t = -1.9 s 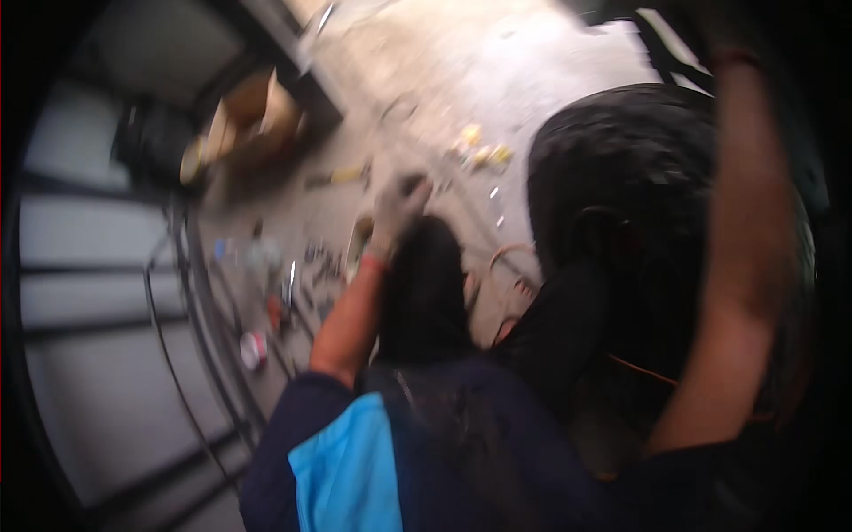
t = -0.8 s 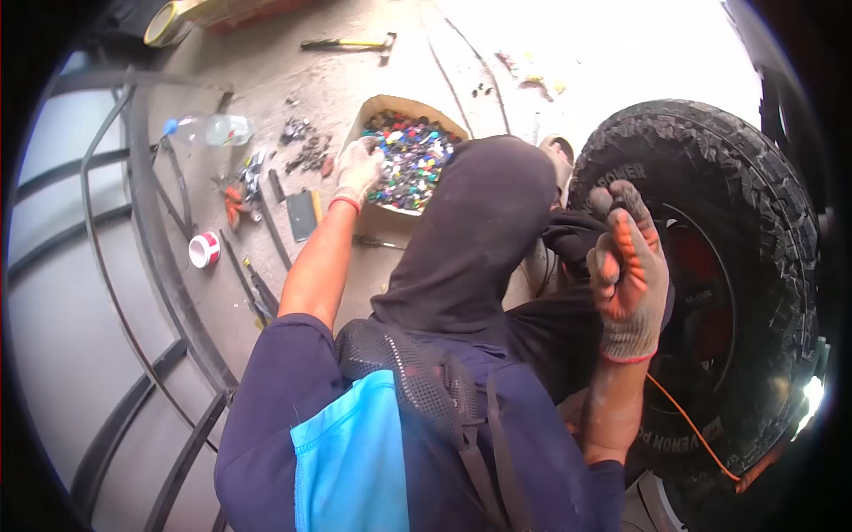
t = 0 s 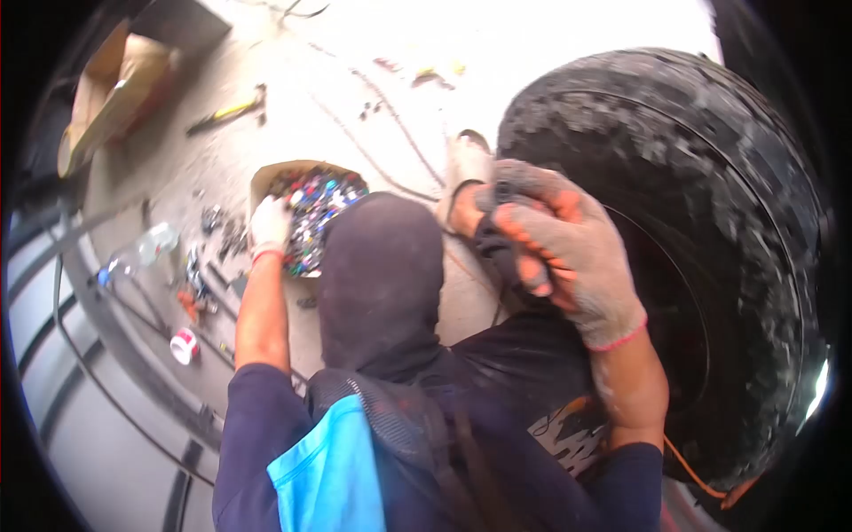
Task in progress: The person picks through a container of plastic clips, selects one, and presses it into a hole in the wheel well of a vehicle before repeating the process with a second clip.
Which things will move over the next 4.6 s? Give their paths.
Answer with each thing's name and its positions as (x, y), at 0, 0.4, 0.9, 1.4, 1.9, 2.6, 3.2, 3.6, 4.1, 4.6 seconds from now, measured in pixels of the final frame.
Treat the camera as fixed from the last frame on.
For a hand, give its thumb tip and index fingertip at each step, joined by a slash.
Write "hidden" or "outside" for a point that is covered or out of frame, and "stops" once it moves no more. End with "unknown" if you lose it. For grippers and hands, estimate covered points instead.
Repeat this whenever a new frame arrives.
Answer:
round black plastic clip: (487, 197) (499, 194) (475, 209) (465, 237) (454, 259) (464, 259) (478, 266) (472, 263) (278, 196) (289, 146)
left hand: (286, 203)/(284, 202) (286, 202)/(284, 198) (271, 201)/(275, 197) (299, 207)/(303, 205) (309, 230)/(303, 228) (293, 190)/(274, 179) (289, 211)/(278, 200) (314, 235)/(306, 219) (317, 237)/(305, 223) (290, 213)/(280, 207)
right hand: (512, 202)/(493, 183) (508, 210)/(492, 191) (479, 222)/(467, 204) (461, 259)/(453, 225) (447, 276)/(442, 239) (459, 275)/(452, 237) (471, 283)/(466, 243) (467, 279)/(462, 241) (270, 208)/(276, 192) (290, 155)/(297, 145)

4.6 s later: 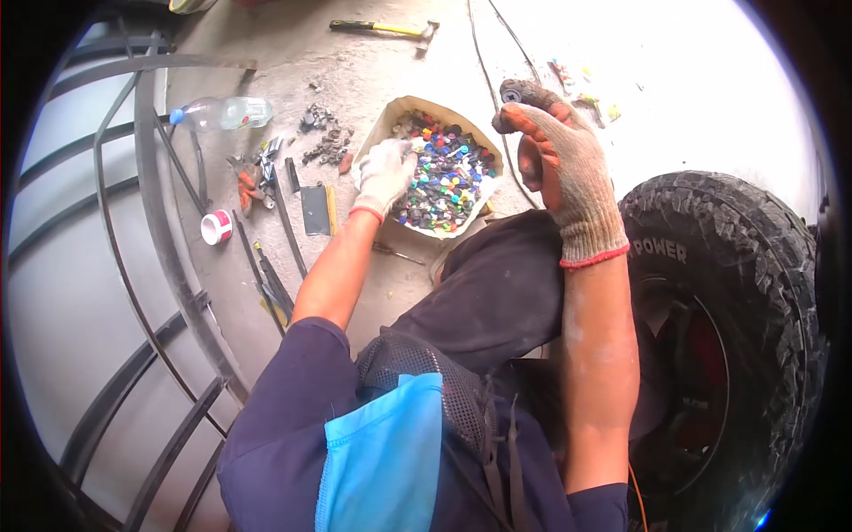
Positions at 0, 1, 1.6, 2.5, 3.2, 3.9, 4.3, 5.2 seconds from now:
round black plastic clip: (511, 97) (514, 89) (513, 88) (510, 87) (514, 88) (509, 87) (509, 88) (444, 139)
left hand: (416, 154)/(406, 143) (438, 150)/(422, 136) (452, 170)/(434, 148) (426, 164)/(415, 157) (417, 130)/(410, 127) (416, 144)/(424, 137) (419, 150)/(417, 137) (444, 153)/(438, 119)
right hand: (517, 106)/(511, 100) (522, 96)/(511, 87) (520, 93)/(512, 87) (518, 93)/(509, 87) (518, 93)/(510, 85) (512, 91)/(505, 86) (511, 90)/(505, 85) (451, 144)/(442, 136)

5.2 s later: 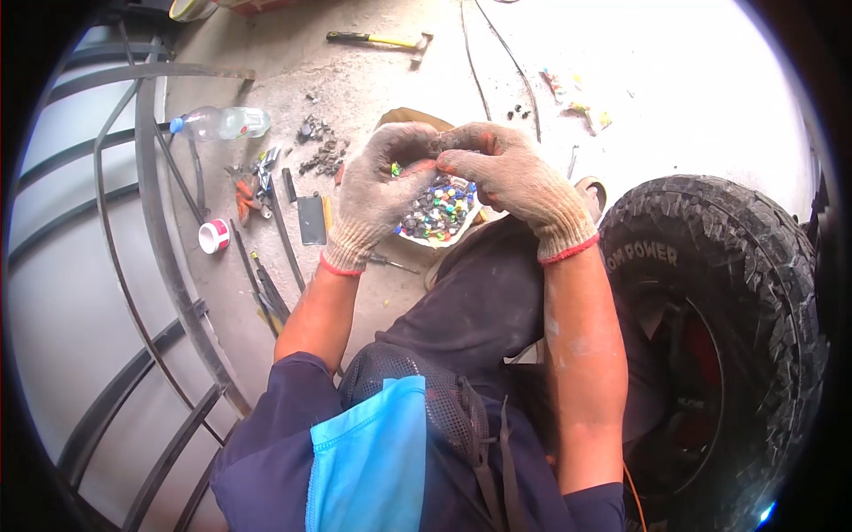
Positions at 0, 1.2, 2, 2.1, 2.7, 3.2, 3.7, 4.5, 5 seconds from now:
round black plastic clip: (437, 150) (473, 145) hidden hidden hidden hidden hidden hidden hidden
left hand: (436, 164)/(431, 131) (480, 163)/(483, 128) (596, 297)/(621, 281) (602, 283)/(625, 265) (607, 278)/(626, 257) (593, 258)/(613, 238) (629, 314)/(646, 294) (599, 266)/(615, 242) (603, 270)/(619, 248)
right hand: (443, 155)/(435, 147) (489, 161)/(471, 150) unknown

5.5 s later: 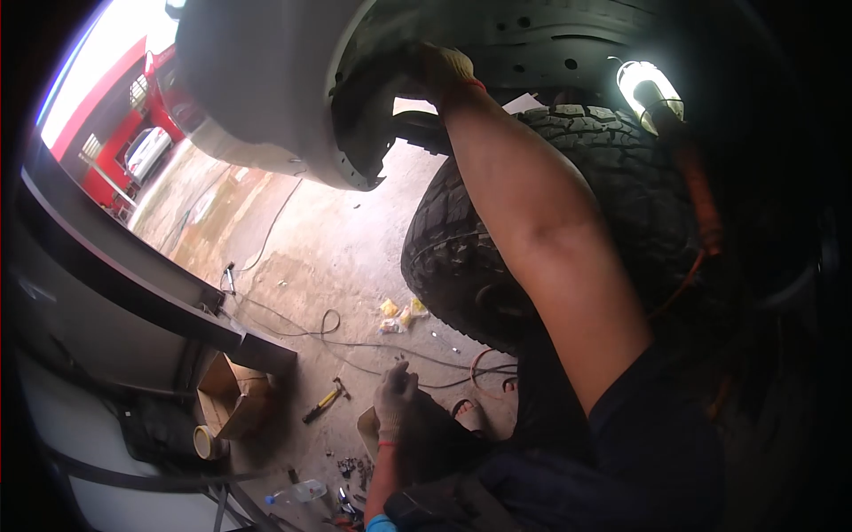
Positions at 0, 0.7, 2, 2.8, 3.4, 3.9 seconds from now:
right hand: (406, 53)/(404, 48) (401, 61)/(397, 45) (400, 37)/(401, 34) (389, 58)/(391, 42) (395, 40)/(393, 36) (403, 37)/(401, 45)

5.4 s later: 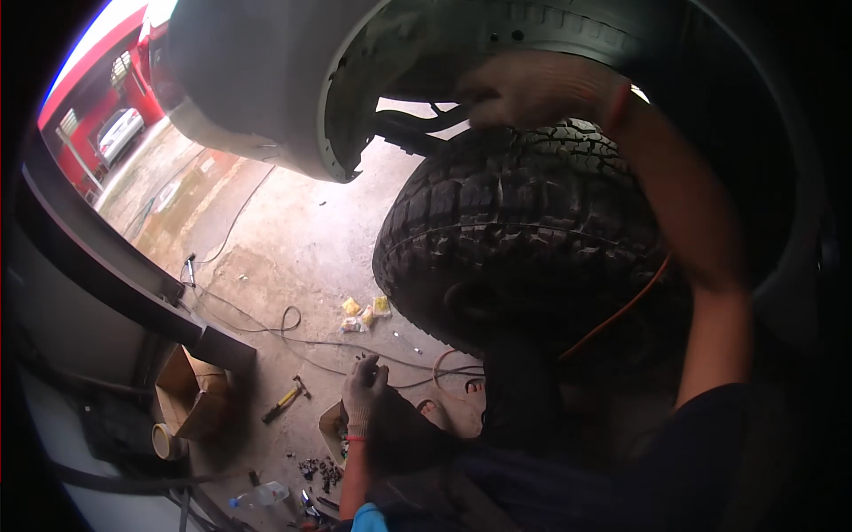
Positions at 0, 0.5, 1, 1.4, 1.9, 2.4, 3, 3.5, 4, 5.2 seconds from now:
small black plastic clip: hidden hidden hidden (361, 358) hidden hidden (586, 111) (612, 11) hidden hidden
left hand: (383, 365)/(374, 355) (337, 316)/(338, 315) (357, 345)/(358, 350) (362, 349)/(349, 353) (369, 341)/(361, 343) (326, 242)/(321, 237) (624, 153)/(624, 130) (595, 114)/(591, 103) (583, 163)/(579, 141) (591, 134)/(567, 108)
right hand: (473, 115)/(466, 95) (723, 195)/(719, 165) (718, 215)/(714, 198) (693, 183)/(689, 172) (698, 211)/(693, 197) (700, 218)/(704, 207) (685, 153)/(693, 121) (648, 38)/(638, 26) (569, 181)/(579, 174) (645, 101)/(628, 76)

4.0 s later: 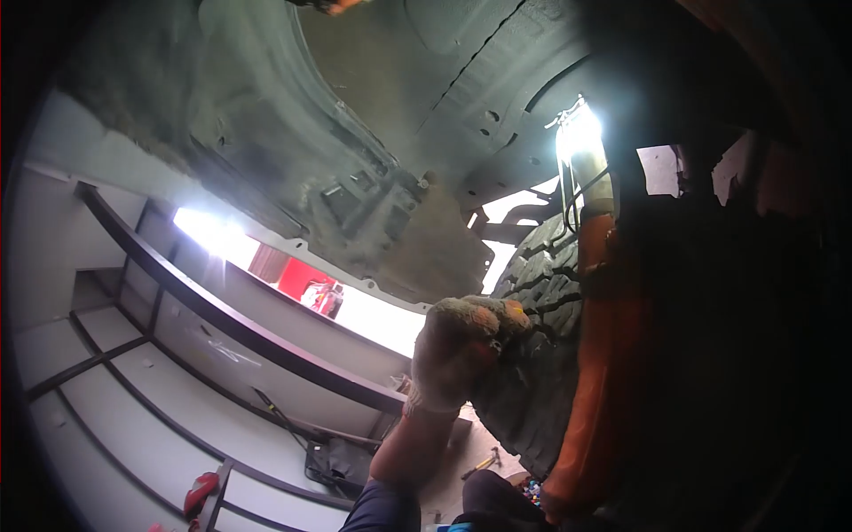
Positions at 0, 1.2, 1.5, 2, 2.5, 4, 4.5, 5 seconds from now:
small yellow plastic clip: hidden (499, 317) (493, 315) (495, 316) (496, 320) hidden (268, 116) (266, 115)
left hand: (486, 350)/(483, 317) (449, 330)/(451, 284) (455, 330)/(445, 289) (453, 328)/(448, 290) (472, 320)/(469, 284) (304, 144)/(312, 138) (242, 124)/(248, 134) (228, 129)/(247, 123)
right hand: (645, 272)/(654, 255) (539, 167)/(497, 141) (502, 103)/(469, 91) (468, 94)/(458, 86) (487, 204)/(474, 171) (577, 231)/(569, 210) (531, 176)/(501, 166) (716, 242)/(684, 228)

